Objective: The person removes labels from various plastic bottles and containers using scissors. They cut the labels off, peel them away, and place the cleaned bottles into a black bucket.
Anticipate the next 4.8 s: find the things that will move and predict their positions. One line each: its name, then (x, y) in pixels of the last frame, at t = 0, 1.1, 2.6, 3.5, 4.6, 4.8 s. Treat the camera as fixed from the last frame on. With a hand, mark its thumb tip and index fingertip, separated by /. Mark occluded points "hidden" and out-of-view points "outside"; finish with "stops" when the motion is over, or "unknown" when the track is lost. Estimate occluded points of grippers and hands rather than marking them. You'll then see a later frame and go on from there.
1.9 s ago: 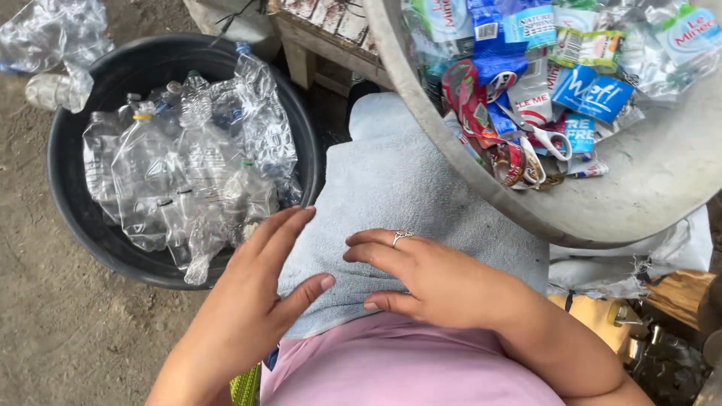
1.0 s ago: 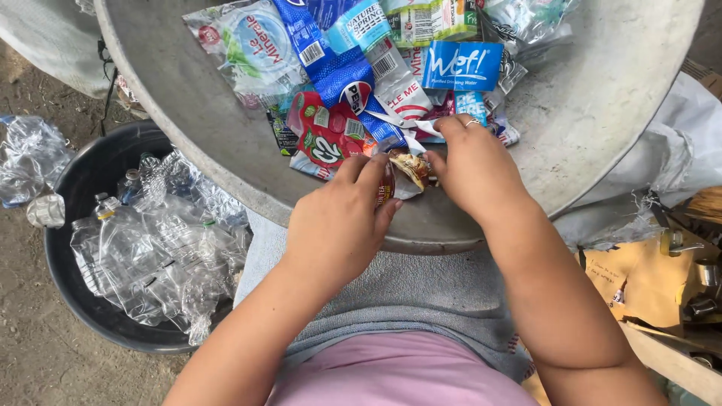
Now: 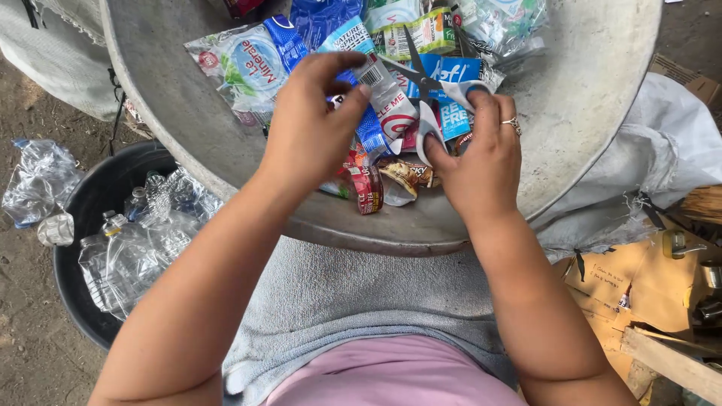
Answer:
white-handled scissors: (430, 88) (432, 100) (359, 210) (370, 206) (389, 172) (389, 172)
small C2 plastic bottle with red neck ring: hidden hidden (302, 109) (283, 108) (359, 119) (361, 123)
red C2 bottle label: hidden hidden (301, 105) (283, 107) (358, 117) (361, 121)
left hand: (362, 93)/(363, 63) (337, 11)/(346, 14) (263, 106)/(304, 87) (260, 106)/(271, 69) (359, 148)/(357, 98) (363, 151)/(357, 102)
right hand: (432, 139)/(469, 95) (425, 131)/(434, 130) (389, 258)/(376, 234) (401, 243)/(394, 229) (376, 189)/(388, 163) (374, 185)/(380, 169)

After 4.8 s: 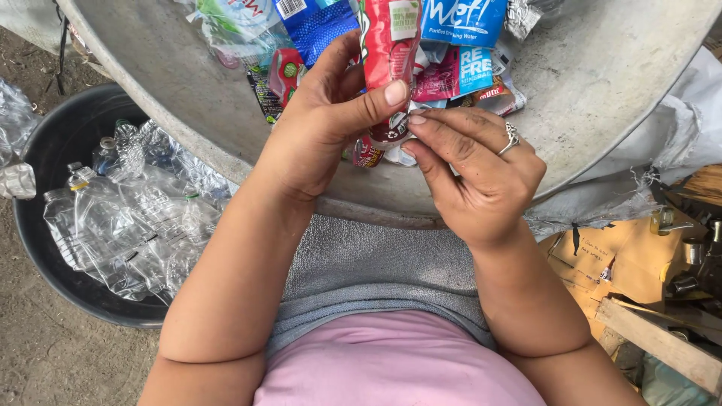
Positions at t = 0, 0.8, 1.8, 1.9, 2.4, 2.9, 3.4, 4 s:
small C2 plastic bottle with red neck ring: (390, 61) (415, 67) (408, 62) (408, 61) (404, 59) (383, 56) (392, 52) (391, 51)
red C2 bottle label: (390, 59) (416, 64) (409, 59) (408, 57) (404, 59) (382, 59) (392, 64) (393, 67)
left hand: (394, 97)/(385, 34) (425, 112)/(394, 54) (426, 115)/(396, 59) (423, 115)/(394, 59) (408, 140)/(406, 36) (416, 111)/(396, 30) (422, 113)/(397, 25) (419, 120)/(408, 47)
right hand: (402, 141)/(414, 120) (415, 152)/(427, 127) (439, 137)/(445, 134) (438, 137)/(444, 132) (435, 145)/(439, 132) (393, 170)/(414, 137) (407, 146)/(413, 133) (430, 139)/(433, 134)

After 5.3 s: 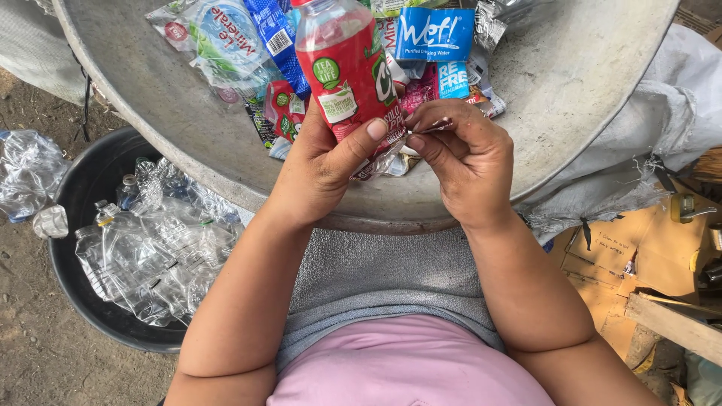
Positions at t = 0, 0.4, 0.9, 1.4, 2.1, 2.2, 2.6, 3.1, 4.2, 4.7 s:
small C2 plastic bottle with red neck ring: (347, 79) (347, 80) (339, 77) (351, 82) (414, 84) (381, 81) (355, 94) (336, 87) (365, 82) (353, 90)
red C2 bottle label: (352, 90) (352, 91) (344, 89) (355, 96) (413, 81) (381, 79) (357, 88) (344, 96) (369, 100) (379, 102)
left hand: (377, 132)/(368, 83) (375, 137)/(379, 87) (366, 132)/(365, 87) (375, 144)/(354, 90) (370, 114)/(380, 67) (387, 134)/(353, 55) (366, 140)/(360, 69) (361, 128)/(333, 72) (386, 134)/(376, 89) (339, 104)/(364, 73)
right hand: (410, 142)/(420, 128) (436, 130)/(441, 117) (404, 179)/(428, 106) (421, 141)/(425, 135) (405, 153)/(412, 138) (395, 156)/(392, 142) (478, 111)/(467, 101) (374, 172)/(403, 109) (388, 171)/(390, 162) (485, 117)/(473, 120)

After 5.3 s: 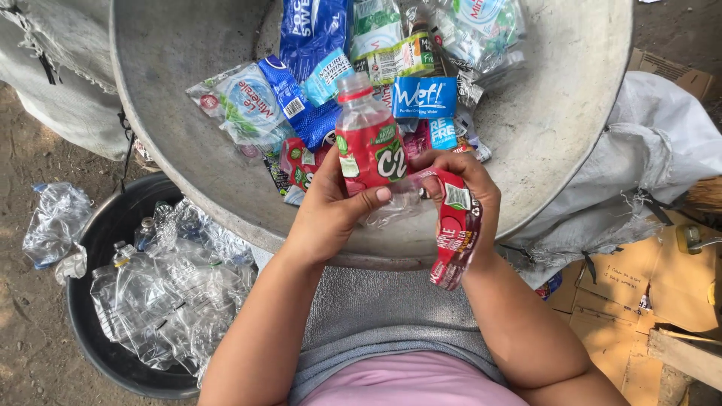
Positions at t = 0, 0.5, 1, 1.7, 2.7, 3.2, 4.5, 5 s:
small C2 plastic bottle with red neck ring: (371, 149) (368, 133) (373, 136) (363, 152) (367, 163) (380, 152) (371, 156) (386, 156)
red C2 bottle label: (397, 167) (400, 167) (397, 189) (430, 197) (417, 195) (423, 186) (469, 182) (465, 195)
left hand: (393, 195)/(374, 147) (375, 178)/(347, 121) (368, 170)/(363, 124) (360, 165)/(379, 137) (389, 195)/(389, 167) (375, 182)/(370, 137) (382, 182)/(360, 121) (375, 178)/(383, 138)
right hand: (415, 177)/(432, 175) (393, 192)/(413, 167) (383, 185)/(403, 185) (418, 173)/(425, 161) (424, 154)/(442, 155) (427, 160)/(440, 147) (418, 160)/(413, 143) (397, 222)/(415, 118)

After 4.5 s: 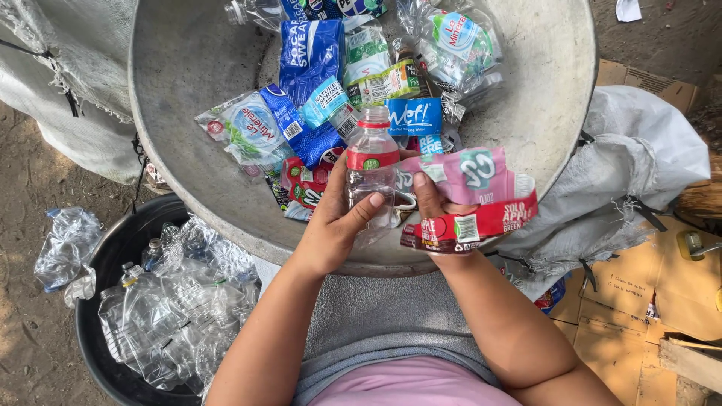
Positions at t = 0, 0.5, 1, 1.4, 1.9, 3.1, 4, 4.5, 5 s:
small C2 plastic bottle with red neck ring: (372, 175) (385, 175) (377, 165) (382, 181) (375, 204) (375, 140) (382, 144) (401, 158) (413, 164)
red C2 bottle label: (465, 197) (461, 209) (398, 204) (426, 214) (454, 210) (377, 174) stops
left hand: (383, 199)/(362, 143) (377, 195)/(384, 158) (399, 197)/(354, 127) (403, 229)/(366, 146) (387, 247)/(380, 153) (380, 196)/(345, 144) (388, 194)/(374, 175) (390, 199)/(383, 184) (399, 204)/(391, 197)
right hand: (416, 178)/(411, 163) (398, 236)/(412, 140) (381, 197)/(408, 147) (407, 182)/(408, 174) (441, 155)/(435, 158) (378, 201)/(384, 170) (386, 190)/(392, 190) (399, 184)/(405, 147) (400, 182)/(406, 159)

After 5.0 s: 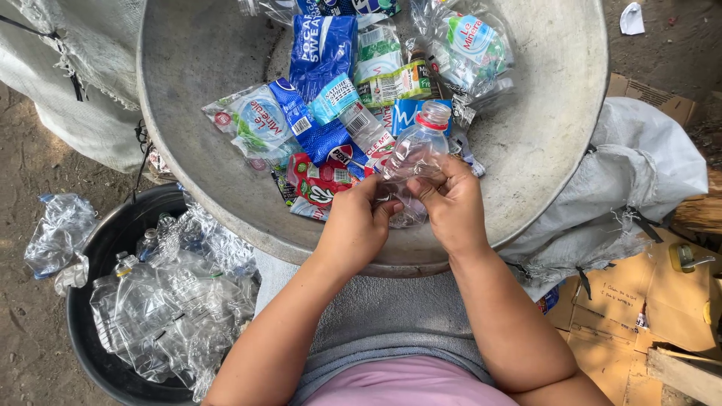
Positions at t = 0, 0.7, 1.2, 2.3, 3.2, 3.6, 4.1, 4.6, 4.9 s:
white-handled scissors: hidden hidden hidden hidden hidden hidden (387, 184) (393, 167) (399, 179)
small C2 plastic bottle with red neck ring: (414, 164) (426, 170) (439, 182) (403, 132) (215, 298) stops
left hand: (403, 203)/(395, 196) (404, 215)/(394, 208) (411, 220)/(401, 212) (389, 230)/(344, 153) (150, 401)/outside (223, 349)/(152, 315) (352, 212)/(355, 170) (390, 208)/(400, 185) (392, 190)/(392, 160)
right hand: (404, 181)/(411, 158) (428, 171)/(431, 137) (429, 170)/(445, 154) (415, 197)/(424, 165) (216, 361)/(194, 298) (248, 397)/(205, 351) (401, 217)/(387, 213) (418, 185)/(412, 188) (421, 191)/(423, 197)

